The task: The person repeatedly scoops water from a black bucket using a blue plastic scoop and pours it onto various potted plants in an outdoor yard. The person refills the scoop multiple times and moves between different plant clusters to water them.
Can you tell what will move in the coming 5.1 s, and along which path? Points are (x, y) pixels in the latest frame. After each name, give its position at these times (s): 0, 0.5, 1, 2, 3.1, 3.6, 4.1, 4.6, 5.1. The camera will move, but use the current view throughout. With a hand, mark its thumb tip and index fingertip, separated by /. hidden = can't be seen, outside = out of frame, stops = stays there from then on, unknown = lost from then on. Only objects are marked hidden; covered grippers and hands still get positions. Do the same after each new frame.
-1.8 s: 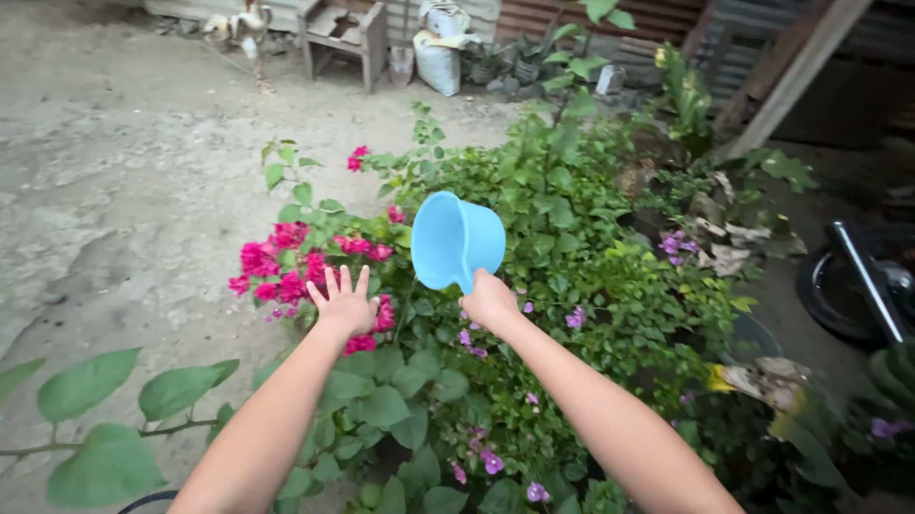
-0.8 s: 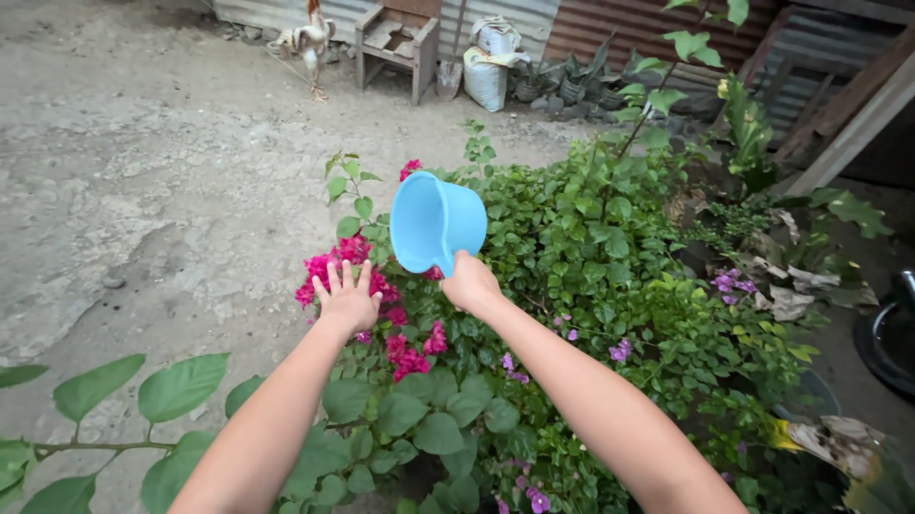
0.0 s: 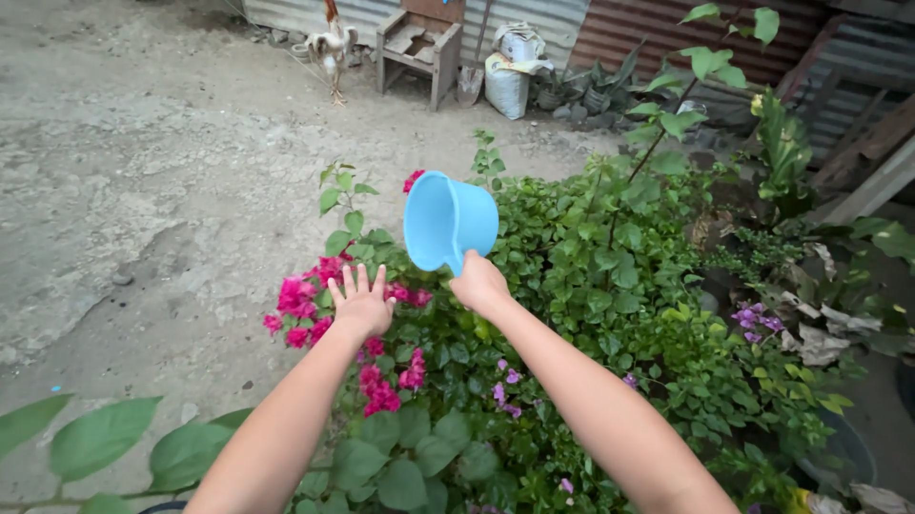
blue plastic scoop: (450, 221) (501, 228) (558, 233) (629, 248) (643, 274) (635, 290) (649, 342) (706, 437) outside
left hand: (393, 298)/(381, 269) (428, 290)/(416, 262) (471, 291)/(462, 263) (535, 304)/(528, 276) (540, 316)/(534, 286) (529, 326)/(523, 294) (538, 364)/(534, 327) (574, 433)/(574, 389) (600, 486)/(598, 433)
right hand: (455, 283)/(465, 274) (503, 288)/(512, 276) (557, 289)/(566, 280) (621, 304)/(631, 297) (633, 337)/(646, 329) (625, 361)/(641, 350) (636, 426)/(656, 412) outside outside

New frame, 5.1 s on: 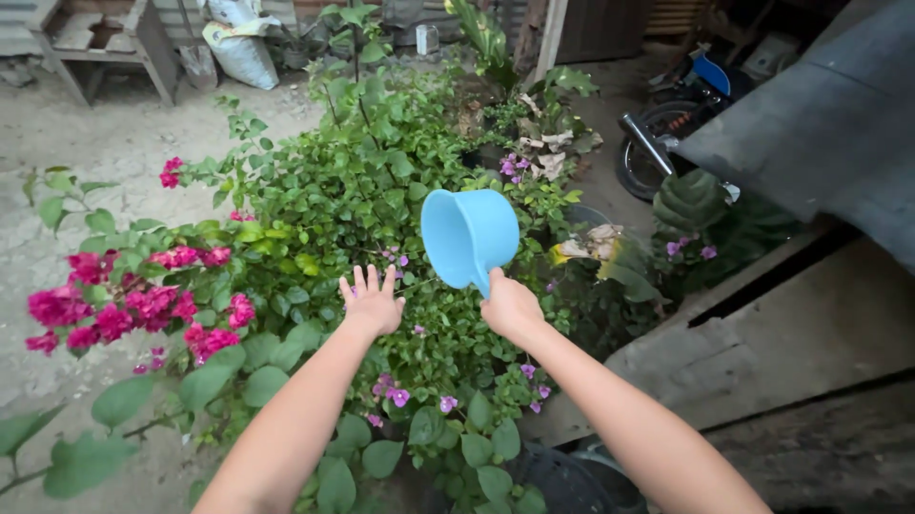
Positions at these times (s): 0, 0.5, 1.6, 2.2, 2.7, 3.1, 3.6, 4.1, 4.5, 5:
blue plastic scoop: (469, 237) (474, 254) (460, 224) (401, 232) (271, 302) (178, 394) outside outside outside outside
left hand: (402, 298)/(390, 270) (397, 318)/(384, 288) (384, 306)/(371, 276) (331, 327)/(312, 294) (213, 400)/(182, 366) (122, 505)/(77, 466) outside outside outside outside
right hand: (482, 305)/(493, 289) (488, 325)/(498, 309) (484, 301)/(490, 273) (431, 311)/(438, 286) (312, 379)/(324, 351) (226, 467)/(242, 443) outside outside outside outside

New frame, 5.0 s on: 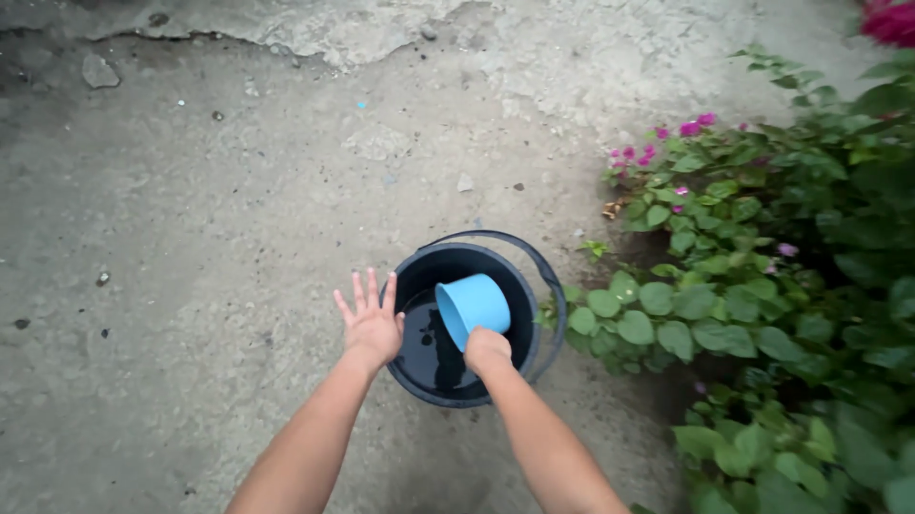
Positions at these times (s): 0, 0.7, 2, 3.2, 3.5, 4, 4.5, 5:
blue plastic scoop: (473, 308) (455, 315) (677, 327) outside outside outside outside outside
left hand: (402, 315)/(392, 274) (409, 315)/(398, 274) (526, 285)/(509, 185) outside outside outside outside outside
right hand: (477, 345)/(480, 344) (456, 337)/(463, 345) (658, 450)/(682, 446) outside outside outside outside outside

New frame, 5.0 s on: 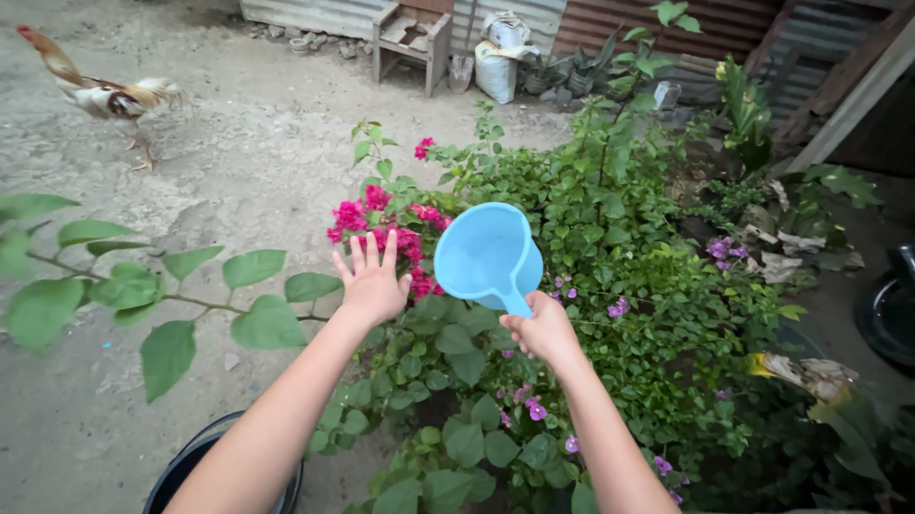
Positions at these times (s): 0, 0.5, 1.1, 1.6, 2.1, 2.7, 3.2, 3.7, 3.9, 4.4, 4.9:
blue plastic scoop: (488, 256) (563, 267) (639, 306) (682, 349) (701, 363) (689, 357) (616, 302) (585, 252) (588, 244) (603, 246) (609, 270)
left hand: (409, 277)/(391, 235) (465, 284)/(452, 242) (524, 309)/(515, 267) (569, 338)/(563, 295) (581, 343)/(575, 301) (574, 334)/(568, 294) (528, 288)/(520, 252) (515, 265)/(505, 233) (521, 257)/(512, 225) (526, 253)/(517, 223) (524, 267)/(515, 235)
right hand: (506, 318)/(512, 317) (569, 330)/(575, 330) (641, 371)/(648, 372) (686, 421)/(691, 422) (703, 428)/(708, 434) (690, 417)/(696, 424) (620, 353)/(626, 356) (585, 297)/(598, 295) (589, 289)/(604, 285) (604, 290)/(619, 287) (615, 315)/(620, 319)

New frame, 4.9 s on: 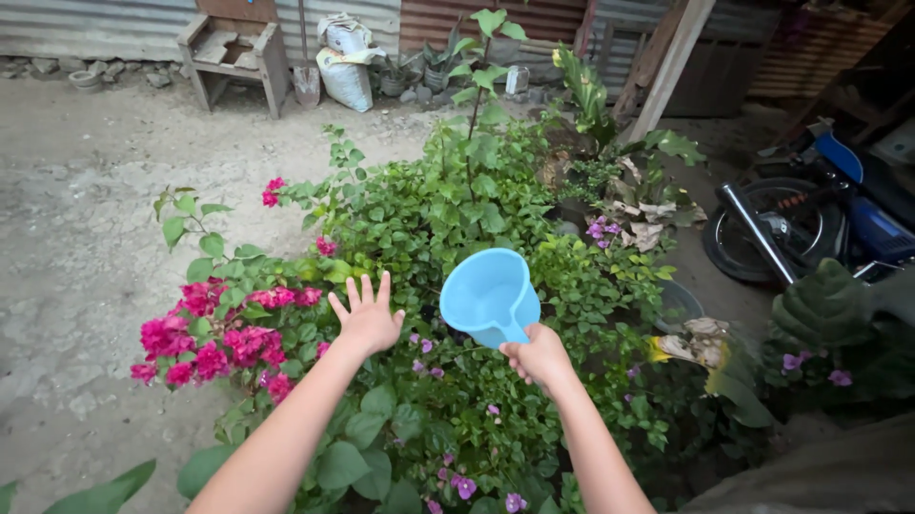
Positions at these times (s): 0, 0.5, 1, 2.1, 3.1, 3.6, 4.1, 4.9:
blue plastic scoop: (489, 297) (510, 331) (571, 349) (622, 322) (592, 262) (555, 235) (521, 221) (608, 254)
left hand: (401, 312)/(384, 277) (413, 342)/(395, 302) (459, 356)/(443, 312) (530, 329)/(520, 291) (521, 271)/(513, 245) (496, 264)/(487, 239) (477, 258)/(467, 233) (532, 273)/(527, 247)
right hand: (506, 347)/(512, 348) (524, 385)/(533, 388) (578, 415)/(586, 409) (631, 376)/(641, 374) (594, 285)/(597, 290) (559, 262)/(563, 271) (532, 245)/(536, 250) (613, 282)/(619, 290)

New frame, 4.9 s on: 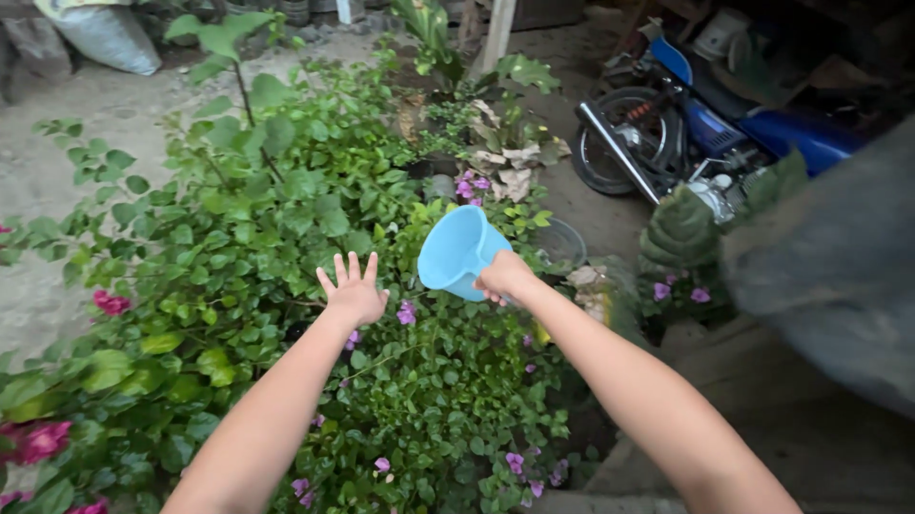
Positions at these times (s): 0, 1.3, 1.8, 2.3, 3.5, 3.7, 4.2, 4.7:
blue plastic scoop: (463, 253) (558, 288) (593, 291) (615, 289) (627, 287) (635, 288) (666, 293) (674, 297)
left hand: (385, 291)/(372, 257) (468, 299)/(460, 263) (500, 308)/(496, 271) (512, 306)/(508, 270) (513, 308)/(510, 272) (515, 308)/(511, 271) (539, 308)/(536, 272) (547, 310)/(544, 273)
right hand: (477, 284)/(484, 295) (569, 320)/(578, 331) (594, 325)/(602, 338) (617, 324)/(621, 339) (629, 323)/(634, 336) (636, 323)/(640, 336) (660, 329)/(662, 340) (670, 332)/(671, 345)

